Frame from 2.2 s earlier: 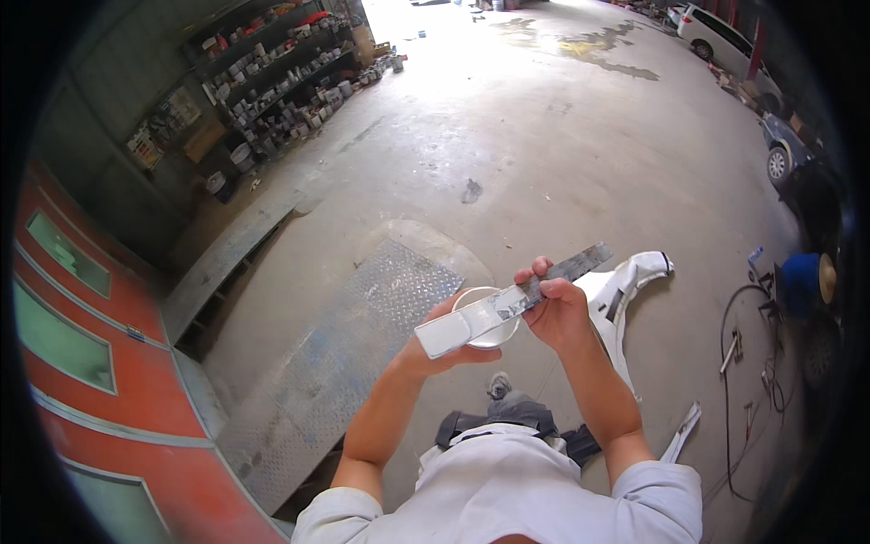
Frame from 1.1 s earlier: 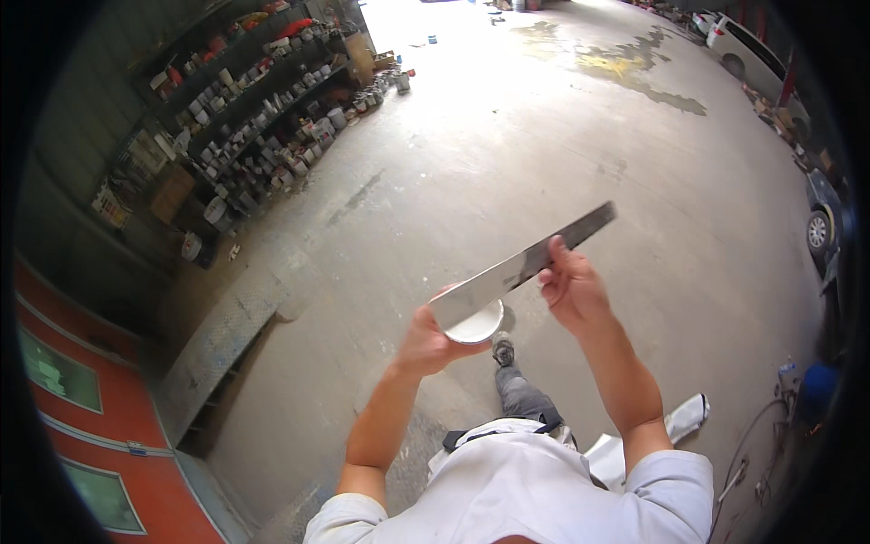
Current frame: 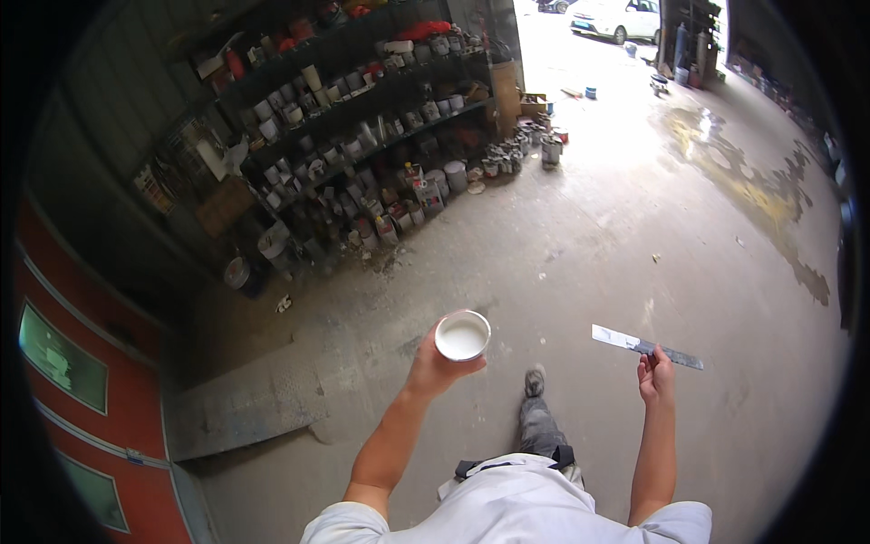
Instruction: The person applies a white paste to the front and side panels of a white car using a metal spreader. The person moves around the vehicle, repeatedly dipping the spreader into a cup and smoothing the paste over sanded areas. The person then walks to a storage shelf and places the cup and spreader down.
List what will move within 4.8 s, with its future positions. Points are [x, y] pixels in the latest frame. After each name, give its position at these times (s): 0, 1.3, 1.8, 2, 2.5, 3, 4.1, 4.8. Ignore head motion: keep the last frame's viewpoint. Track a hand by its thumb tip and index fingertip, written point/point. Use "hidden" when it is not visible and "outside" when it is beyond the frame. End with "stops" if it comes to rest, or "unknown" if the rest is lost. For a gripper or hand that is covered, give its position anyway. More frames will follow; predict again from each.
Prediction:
white paste cup: [462, 336] [359, 87] [349, 86] stops
long metal spreader: [647, 347] [476, 98] [441, 85] [430, 79] [368, 72] [355, 83] [354, 73] [354, 73]
left hand: [484, 361]/[468, 318] [367, 93]/[362, 92] [354, 90]/[348, 91] [352, 95]/[345, 96] [355, 99]/[345, 99] [349, 115]/[342, 117] [337, 94]/[356, 86] [370, 101]/[373, 102]
right hand: [658, 343]/[652, 348] [483, 95]/[483, 99] [447, 80]/[447, 84] [435, 74]/[436, 78] [368, 70]/[371, 74] [350, 82]/[356, 83] [415, 90]/[415, 95] [403, 57]/[401, 46]

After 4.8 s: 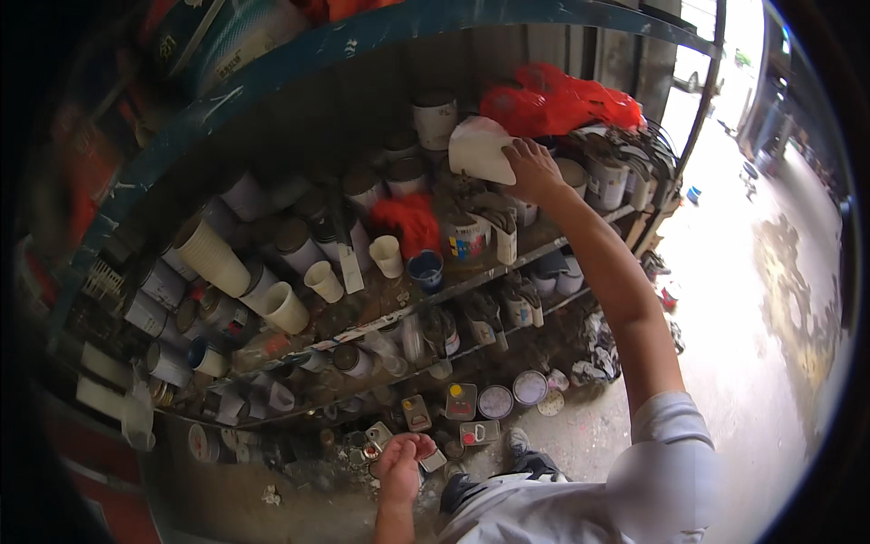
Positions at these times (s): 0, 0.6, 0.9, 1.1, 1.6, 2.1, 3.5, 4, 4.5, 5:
white wipe roll: [487, 154] [562, 237] [555, 351] [556, 354] [561, 374] [559, 400] [510, 164] [512, 170] stops
white wipe sheet: hidden hidden hidden hidden hidden hidden [400, 498] [472, 429] [464, 422] [420, 506]
left hand: [407, 442]/[416, 438] [471, 373]/[462, 346] [500, 338]/[492, 315] [508, 361]/[505, 350] [391, 382]/[417, 374] [510, 463]/[504, 439] [396, 503]/[384, 494] [472, 436]/[455, 425] [456, 456]/[439, 449] [423, 518]/[418, 516]
right hand: [508, 188]/[506, 146] [586, 263]/[554, 235] [591, 359]/[539, 353] [596, 352]/[549, 349] [591, 336]/[552, 342] [555, 393]/[527, 365] [520, 173]/[529, 135] [488, 430]/[474, 419] [474, 422]/[464, 424] [490, 453]/[489, 453]

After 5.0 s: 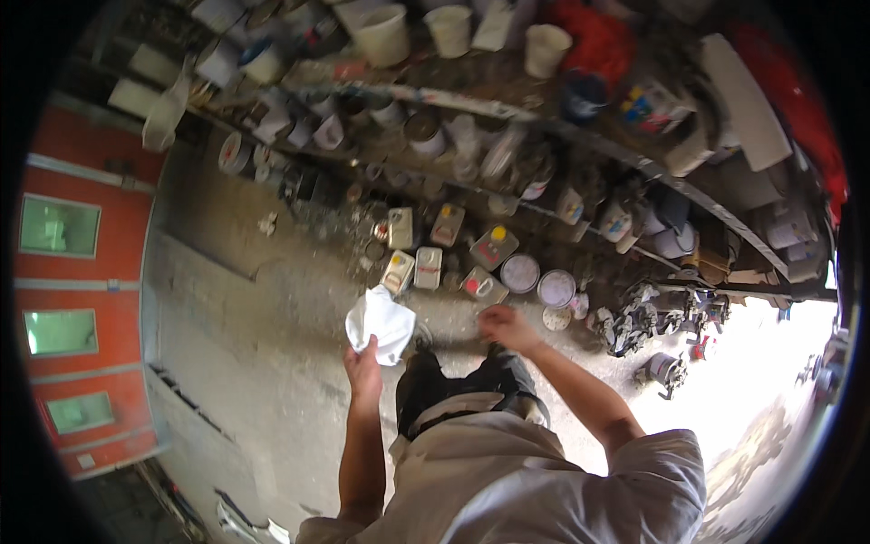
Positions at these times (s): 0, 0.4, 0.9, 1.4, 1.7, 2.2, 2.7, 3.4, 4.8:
white wipe sheet: [379, 324] [350, 355] [366, 364] [425, 390] [426, 389] [427, 388] [428, 328] [499, 300] [444, 319]
metal solvent can with white handle: [484, 287] [484, 287] [484, 287] [484, 287] [484, 287] [484, 287] [482, 286] [500, 335] [484, 287]
left hand: [372, 338]/[370, 331] [342, 365]/[341, 355] [358, 370]/[358, 365] [417, 393]/[417, 392] [417, 391]/[416, 390] [419, 391]/[418, 389] [422, 334]/[420, 328] [484, 309]/[492, 310] [434, 325]/[438, 324]
right hand: [481, 324]/[479, 323] [493, 346]/[499, 348] [473, 334]/[490, 330] [478, 289]/[492, 299] [473, 286]/[483, 300] [488, 295]/[491, 282] [488, 307]/[488, 281] [499, 335]/[502, 319] [484, 310]/[489, 281]

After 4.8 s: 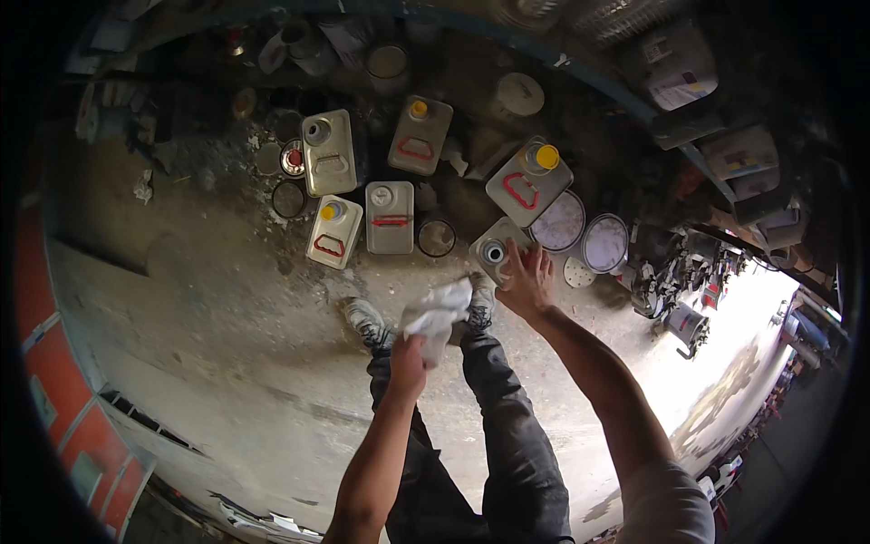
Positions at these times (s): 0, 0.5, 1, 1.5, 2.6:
white wipe sheet: [436, 316] [419, 401] stops
red screw cap: hidden hidden [502, 261] [479, 250] [481, 246]
left hand: [421, 331]/[427, 325] [405, 420]/[406, 405] [403, 420]/[403, 404] [405, 422]/[408, 406] [409, 427]/[407, 406]
right hand: [504, 290]/[512, 240] [495, 281]/[517, 242] [492, 270]/[504, 253] [484, 264]/[486, 250] [467, 258]/[487, 234]

